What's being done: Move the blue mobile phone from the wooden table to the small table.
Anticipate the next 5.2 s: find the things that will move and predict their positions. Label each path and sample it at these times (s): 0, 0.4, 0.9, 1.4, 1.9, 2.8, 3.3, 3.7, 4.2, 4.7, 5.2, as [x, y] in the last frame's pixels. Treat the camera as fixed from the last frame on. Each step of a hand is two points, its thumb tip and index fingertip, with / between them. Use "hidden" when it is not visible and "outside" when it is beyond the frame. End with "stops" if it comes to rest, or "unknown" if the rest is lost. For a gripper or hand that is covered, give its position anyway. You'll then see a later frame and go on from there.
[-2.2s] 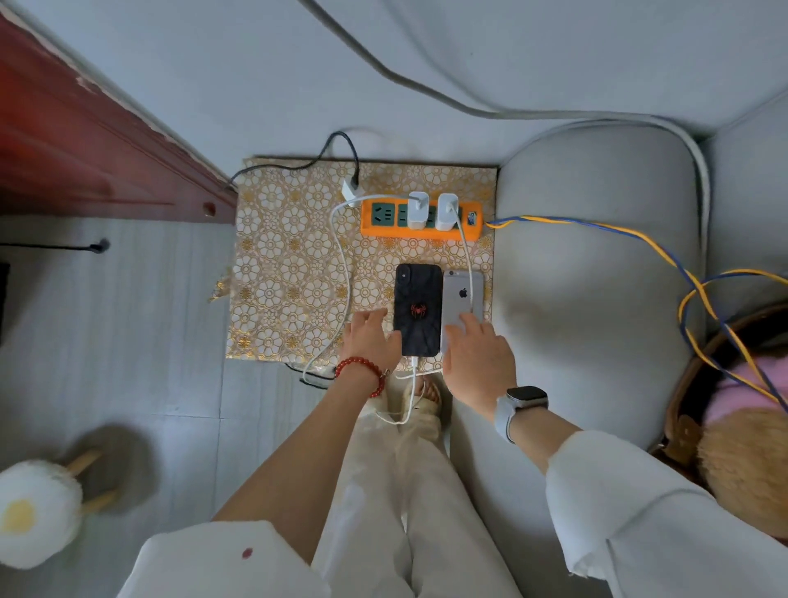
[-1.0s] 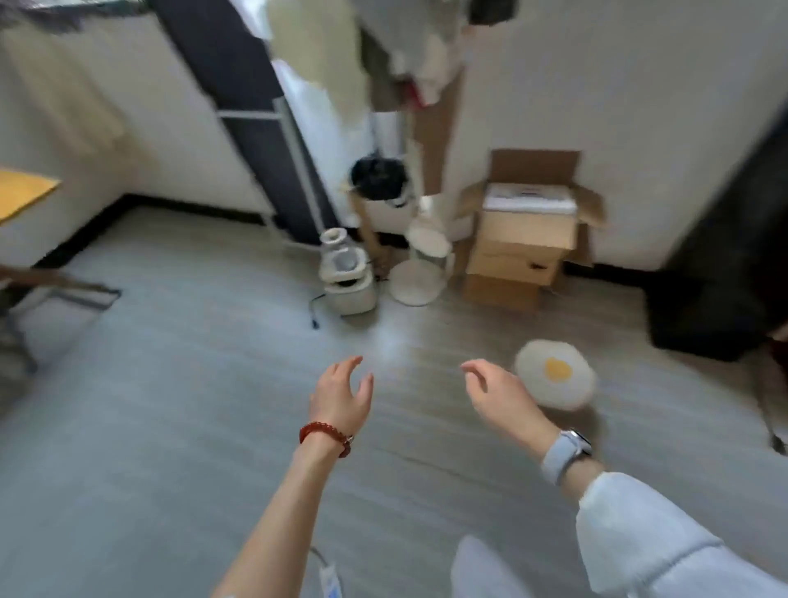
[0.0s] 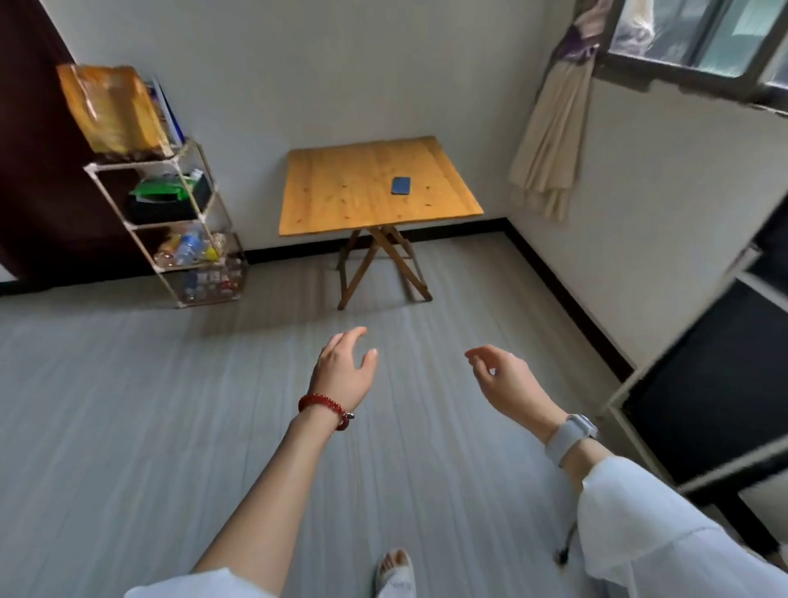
blue mobile phone: [400, 185] [400, 185] [400, 185] [400, 185] [402, 185] [432, 188] [524, 260] [568, 430] outside hidden hidden
left hand: [371, 349]/[365, 330] [364, 209]/[361, 202] [379, 162]/[375, 158] [374, 185]/[369, 181] [381, 202]/[373, 186] [413, 182]/[414, 183] [529, 238]/[539, 239] [630, 400]/[655, 413] outside unknown
right hand: [476, 358]/[465, 355] [432, 222]/[425, 225] [422, 166]/[418, 170] [409, 181]/[404, 186] [394, 192]/[411, 192] [438, 189]/[436, 194] [533, 271]/[519, 266] [562, 452]/[543, 430] outside unknown

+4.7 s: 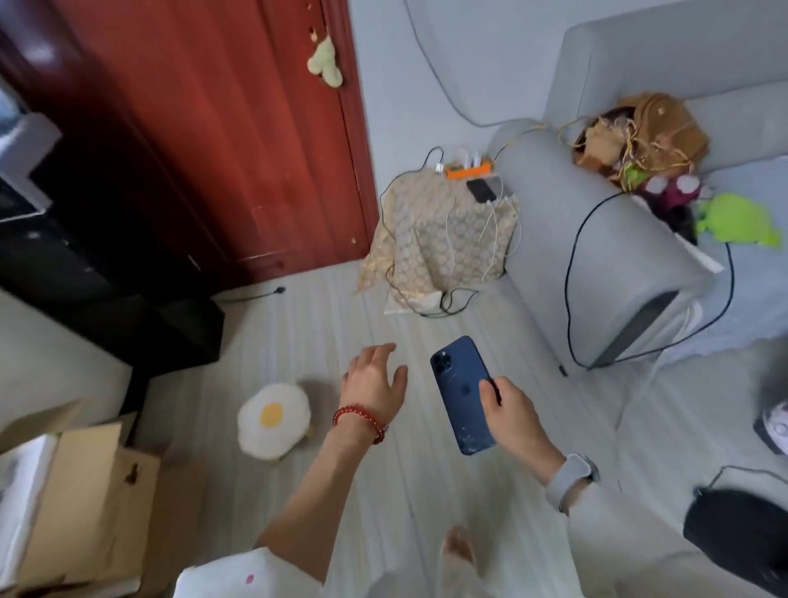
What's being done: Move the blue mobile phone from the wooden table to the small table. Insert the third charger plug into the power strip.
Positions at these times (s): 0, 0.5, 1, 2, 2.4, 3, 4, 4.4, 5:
blue mobile phone: [467, 393] [461, 213] [466, 172] [440, 203] [445, 199] [449, 194] stops
small white charger plug: [440, 168] [440, 168] [440, 168] [440, 168] [440, 168] [440, 168] [446, 164] [457, 166] [454, 163]
black multi-head charging cable: [384, 197] [384, 197] [384, 197] [384, 197] [384, 197] [384, 197] [426, 183] [424, 198] [403, 205]
left hand: [400, 365]/[391, 344] [410, 205]/[404, 201] [424, 173]/[419, 175] [440, 213]/[427, 201] [451, 213]/[430, 201] [436, 194]/[429, 191] [439, 137]/[438, 140] [439, 148]/[439, 153] [422, 158]/[424, 163]
right hand: [481, 379]/[492, 404] [470, 206]/[472, 214] [471, 172]/[470, 175] [458, 205]/[456, 206] [464, 201]/[460, 202] [456, 186]/[451, 186] [449, 147]/[444, 145] [456, 151]/[455, 152] [452, 154]/[453, 154]

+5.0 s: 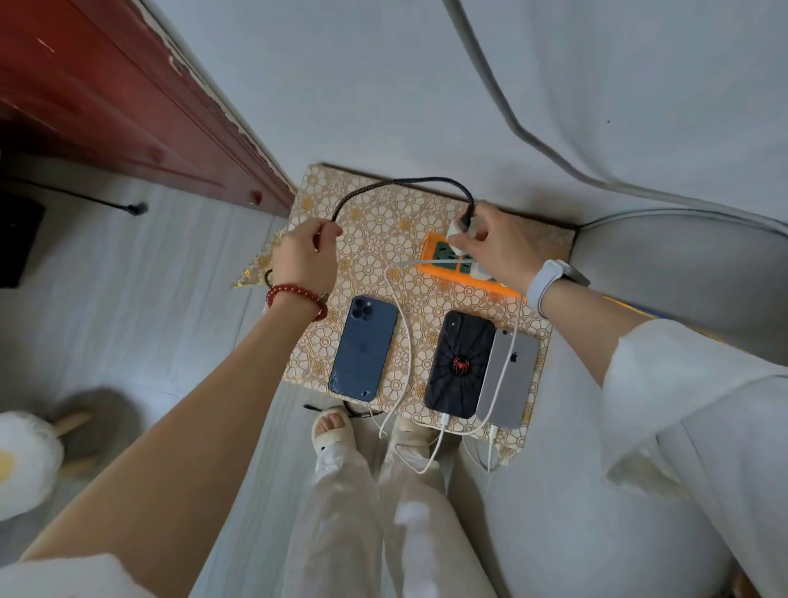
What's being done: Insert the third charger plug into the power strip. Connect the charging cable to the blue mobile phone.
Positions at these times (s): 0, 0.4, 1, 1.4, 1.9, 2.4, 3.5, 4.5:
small white charger plug: [461, 234] [465, 245] [461, 251] [455, 252] [457, 254] [454, 252] [441, 261] [441, 261]
black multi-head charging cable: [330, 222] [377, 212] [388, 284] [383, 275] [377, 278] [330, 304] [358, 346] [235, 352]
left hand: [327, 224]/[340, 231] [376, 233]/[377, 222] [405, 296]/[400, 304] [395, 288]/[377, 274] [381, 276]/[370, 249] [314, 308]/[316, 310] [234, 334]/[255, 321] [134, 435]/[155, 411]
right hand: [447, 233]/[457, 227] [472, 230]/[475, 231] [461, 239]/[473, 241] [449, 248]/[469, 250] [453, 247]/[469, 246] [451, 243]/[470, 236] [251, 416]/[243, 421] [276, 504]/[258, 531]

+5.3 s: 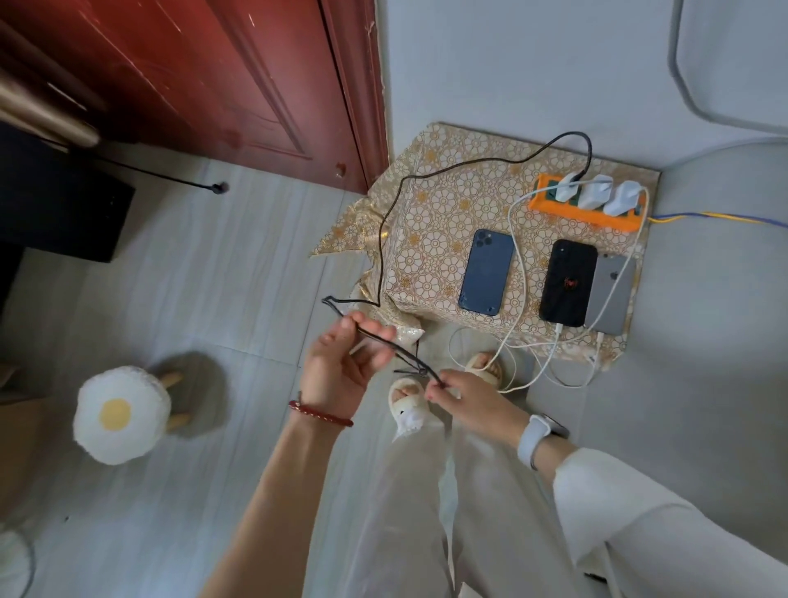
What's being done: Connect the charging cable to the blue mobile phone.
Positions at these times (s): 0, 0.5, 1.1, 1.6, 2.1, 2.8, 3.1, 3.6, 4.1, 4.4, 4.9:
black multi-head charging cable: [345, 314] [373, 308] [350, 342] [334, 311] [383, 324] [402, 337] [415, 330] [420, 334] [415, 332] [421, 332] [428, 330]
left hand: [351, 316]/[365, 318] [397, 334]/[413, 333] [415, 381]/[432, 357] [316, 323]/[333, 316] [404, 341]/[400, 351] [440, 363]/[445, 363] [433, 361]/[441, 362] [434, 363]/[441, 370] [424, 347]/[435, 351] [437, 360]/[444, 365] [428, 365]/[429, 367]
right hand: [429, 387]/[424, 397] [422, 362]/[420, 375] [447, 372]/[442, 383] [501, 375]/[501, 381] [495, 347]/[480, 343] [485, 335]/[468, 331] [484, 303]/[478, 295] [474, 304]/[482, 311] [503, 329]/[492, 348] [490, 307]/[481, 310] [484, 338]/[480, 349]

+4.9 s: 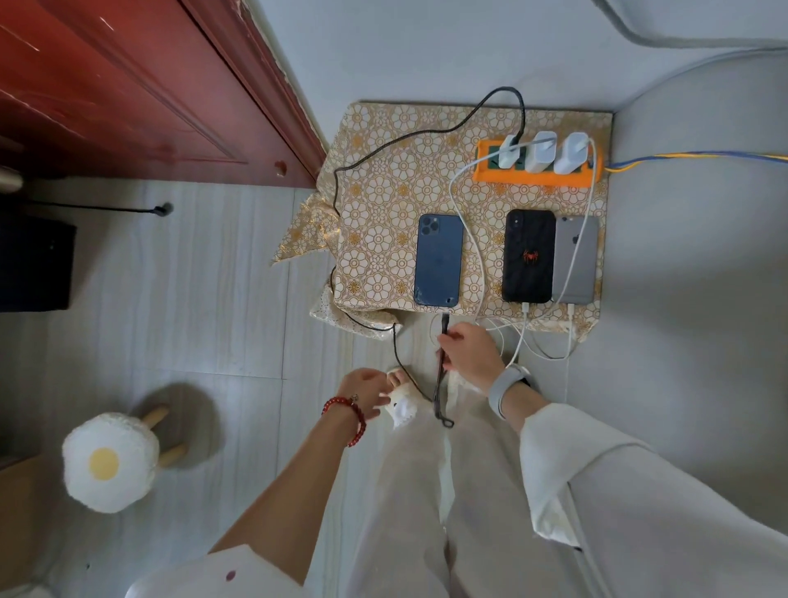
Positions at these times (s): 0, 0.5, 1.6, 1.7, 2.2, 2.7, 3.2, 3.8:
blue mobile phone: [438, 260] [441, 256] [421, 247] [422, 246] [424, 251] [426, 254] [445, 267] [442, 259]
black multi-head charging cable: [392, 329] [442, 345] [404, 328] [404, 327] [407, 332] [409, 337] [435, 353] [435, 353]
left hand: [386, 377]/[389, 377] [418, 283]/[421, 280] [409, 268]/[414, 264] [410, 268]/[416, 264] [413, 273]/[418, 269] [415, 278]/[417, 273] [428, 289]/[428, 281] [440, 288]/[413, 264]
right hand: [441, 337]/[439, 350] [454, 283]/[456, 292] [435, 310]/[432, 330] [436, 309]/[430, 326] [441, 311]/[436, 324] [438, 312]/[434, 330] [502, 293]/[489, 288] [497, 298]/[513, 258]

